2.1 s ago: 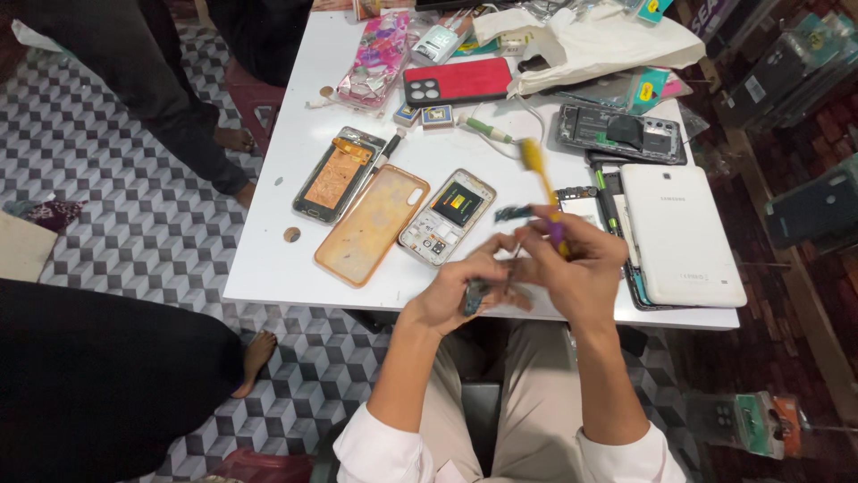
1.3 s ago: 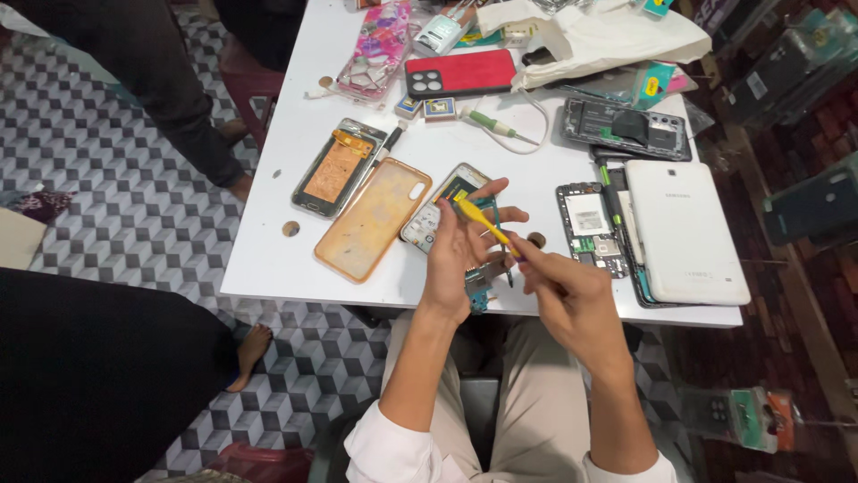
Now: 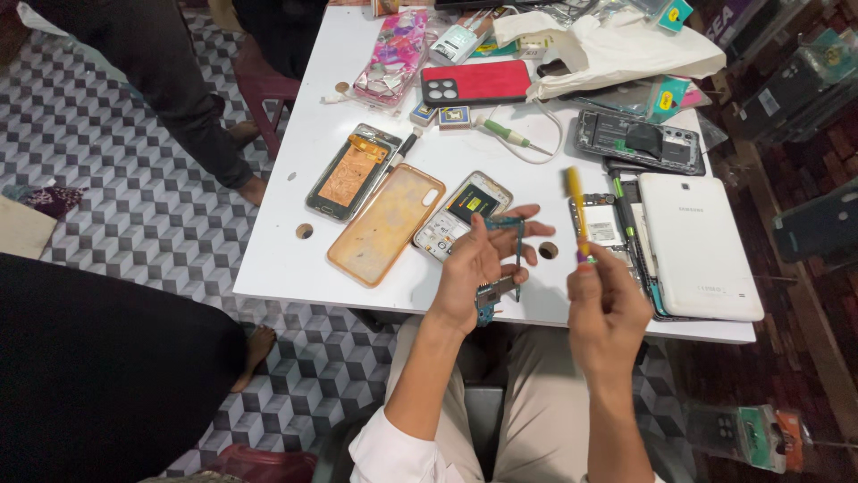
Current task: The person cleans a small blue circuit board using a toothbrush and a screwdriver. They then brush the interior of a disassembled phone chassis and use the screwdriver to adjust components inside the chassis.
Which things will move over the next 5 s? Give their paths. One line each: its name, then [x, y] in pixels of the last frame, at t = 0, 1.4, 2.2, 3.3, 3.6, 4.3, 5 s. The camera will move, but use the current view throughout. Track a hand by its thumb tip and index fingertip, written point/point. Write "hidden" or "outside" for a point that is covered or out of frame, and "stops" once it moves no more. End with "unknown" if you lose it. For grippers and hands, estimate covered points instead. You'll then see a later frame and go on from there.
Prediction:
yellow and purple toothbrush: [581, 225] [589, 233] [605, 250] [640, 307] [643, 308] [666, 322] [666, 327]
small blue circuit board: [499, 275] [513, 310] [515, 312] [552, 308] [553, 317] [557, 330] [565, 309]
left hand: [473, 212]/[535, 211] [528, 241]/[558, 248] [532, 249]/[561, 249] [549, 299]/[573, 264] [551, 312]/[575, 264] [559, 330]/[581, 271] [568, 315]/[568, 249]
right hand: [581, 265]/[580, 244] [546, 270]/[546, 253] [551, 275]/[554, 252] [556, 313]/[559, 298] [558, 324]/[563, 309] [579, 337]/[559, 321] [572, 304]/[566, 297]

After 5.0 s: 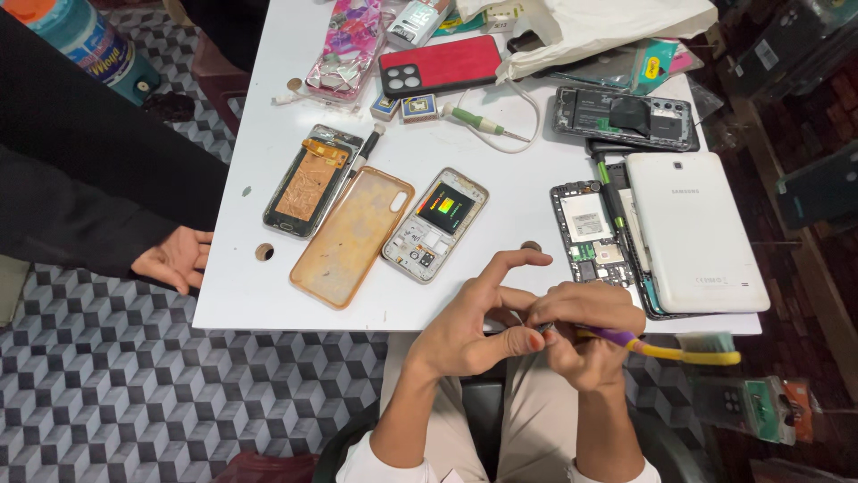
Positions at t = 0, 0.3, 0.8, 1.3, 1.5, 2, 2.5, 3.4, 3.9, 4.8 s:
yellow and purple toothbrush: [650, 347] [648, 356] [630, 339] [661, 304] [658, 295] [653, 281] [662, 289] [658, 249] [643, 245] [504, 282]
small blue circuit board: [540, 330] [541, 332] [544, 322] [511, 327] [510, 329] [508, 329] [509, 329] [492, 313] [472, 290] [474, 301]
left hand: [542, 341]/[542, 260] [542, 343]/[543, 261] [547, 332]/[540, 255] [511, 279]/[540, 259] [512, 281]/[541, 259] [512, 287]/[538, 257] [511, 284]/[539, 261] [479, 249]/[525, 248] [433, 219]/[490, 214] [434, 236]/[501, 228]
right hand: [547, 324]/[541, 315] [550, 330]/[539, 316] [556, 317]/[541, 309] [553, 299]/[538, 279] [550, 293]/[539, 278] [551, 290]/[542, 278] [534, 294]/[544, 275] [562, 260]/[559, 238] [579, 257]/[572, 227] [508, 323]/[503, 275]

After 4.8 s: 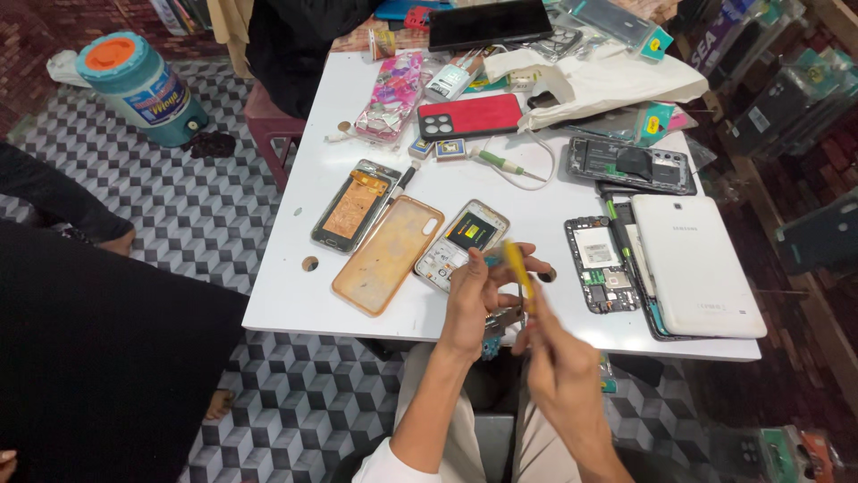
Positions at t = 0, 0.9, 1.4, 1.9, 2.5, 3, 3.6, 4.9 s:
yellow and purple toothbrush: [528, 298] [513, 314] [520, 312] [513, 311] [557, 324] [591, 242] [491, 354] [599, 290]
left hand: [470, 249]/[527, 249] [476, 249]/[534, 251] [480, 250]/[536, 252] [481, 250]/[537, 253] [468, 250]/[529, 252] [500, 263]/[545, 266] [495, 262]/[537, 260] [481, 247]/[536, 251]
right hand: [531, 336]/[528, 290] [534, 348]/[529, 296] [534, 337]/[536, 295] [522, 341]/[522, 301] [548, 352]/[550, 330] [524, 274]/[546, 249] [506, 282]/[506, 261] [557, 315]/[594, 269]

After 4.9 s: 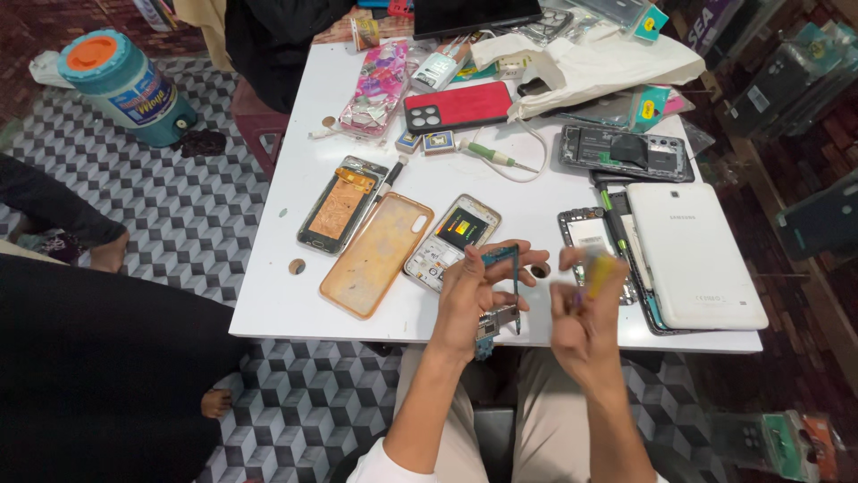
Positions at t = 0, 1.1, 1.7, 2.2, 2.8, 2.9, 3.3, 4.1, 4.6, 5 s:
yellow and purple toothbrush: [590, 284] [541, 293] [534, 310] [537, 316] [554, 334] [553, 334] [551, 287] [598, 360] [624, 318] [565, 313]
small blue circuit board: [499, 305] [498, 309] [498, 307] [499, 307] [504, 311] [502, 308] [507, 306] [532, 276] [536, 279] [504, 299]
left hand: [468, 245]/[526, 245] [458, 245]/[524, 244] [460, 242]/[512, 239] [458, 241]/[514, 240] [465, 242]/[521, 246] [469, 242]/[523, 246] [466, 243]/[508, 236] [506, 263]/[511, 234] [506, 263]/[515, 233] [466, 249]/[512, 232]
right hand: [547, 313]/[585, 262] [542, 329]/[552, 298] [544, 345]/[551, 317] [548, 351]/[553, 320] [561, 366]/[568, 339] [565, 369]/[573, 344] [541, 323]/[551, 302] [559, 291]/[587, 274] [567, 283]/[576, 269] [540, 313]/[545, 290]

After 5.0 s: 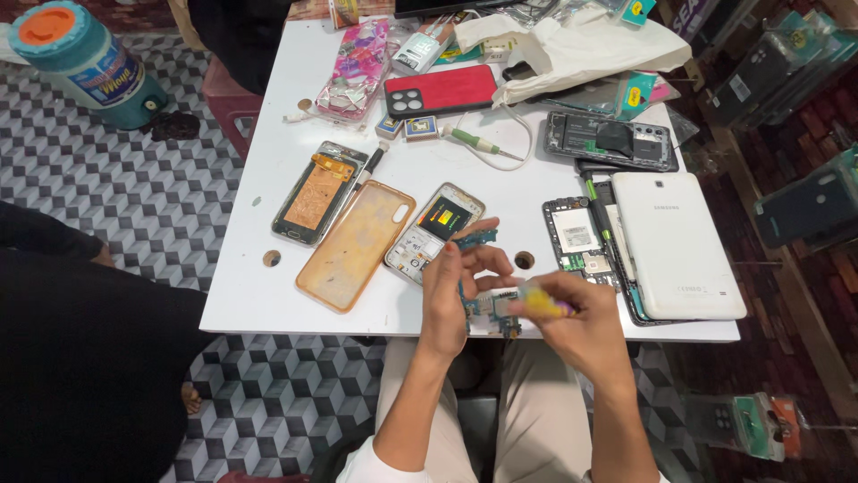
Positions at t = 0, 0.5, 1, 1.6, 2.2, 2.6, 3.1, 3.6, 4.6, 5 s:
yellow and purple toothbrush: [547, 306] [510, 268] [518, 267] [515, 271] [512, 285] [521, 274] [525, 262] [522, 263] [510, 280] [486, 296]
small blue circuit board: [485, 293] [487, 297] [485, 295] [474, 298] [483, 298] [482, 297] [485, 298] [487, 298] [481, 297] [459, 293]
left hand: [446, 243]/[494, 224] [445, 238]/[490, 240] [437, 241]/[478, 227] [432, 245]/[474, 216] [453, 257]/[487, 223] [447, 255]/[486, 224] [450, 257]/[487, 223] [450, 258]/[485, 226] [441, 256]/[475, 219] [422, 239]/[462, 211]
right hand: [521, 306]/[527, 283] [543, 275]/[543, 276] [539, 281]/[539, 277] [539, 285]/[539, 281] [538, 298]/[535, 295] [546, 291]/[543, 288] [545, 285]/[542, 281] [543, 286]/[540, 279] [536, 293]/[533, 287] [515, 325]/[507, 305]

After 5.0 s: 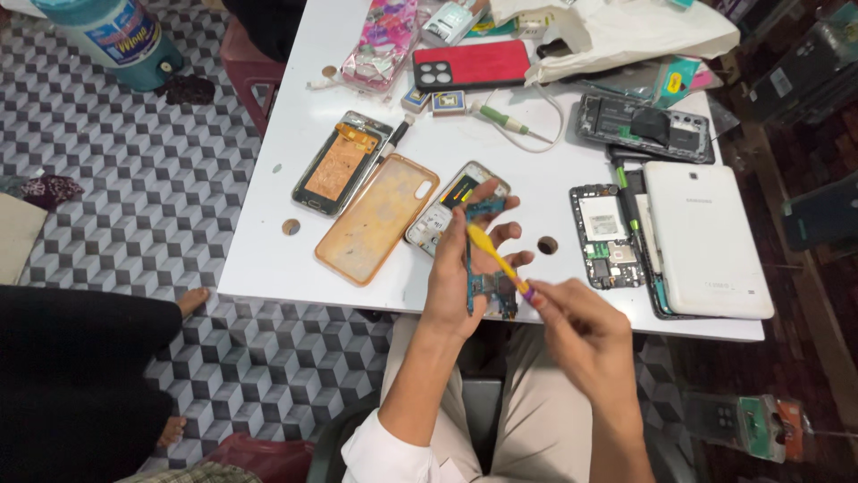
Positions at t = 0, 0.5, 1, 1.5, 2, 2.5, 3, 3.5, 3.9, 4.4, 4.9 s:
yellow and purple toothbrush: [511, 274] [489, 282] [498, 320] [503, 295] [507, 277] [498, 305] [489, 320] [487, 357] [485, 364] [485, 363] [508, 319]
small blue circuit board: [485, 268] [472, 268] [474, 269] [478, 274] [479, 274] [473, 270] [467, 276] [459, 276] [462, 279] [465, 282] [478, 284]
left hand: [452, 211]/[493, 185] [439, 207]/[482, 188] [446, 204]/[490, 186] [444, 208]/[506, 194] [426, 211]/[500, 199] [388, 216]/[477, 202] [382, 218]/[472, 205] [363, 230]/[454, 196] [362, 240]/[461, 202] [361, 243]/[468, 208] [459, 219]/[492, 206]
right hand: [539, 305]/[532, 285] [508, 318]/[504, 298] [520, 344]/[513, 324] [526, 327]/[524, 305] [527, 311]/[524, 293] [521, 343]/[515, 323] [510, 357]/[501, 338] [498, 385]/[487, 356] [492, 386]/[482, 358] [494, 389]/[490, 361] [516, 366]/[514, 334]

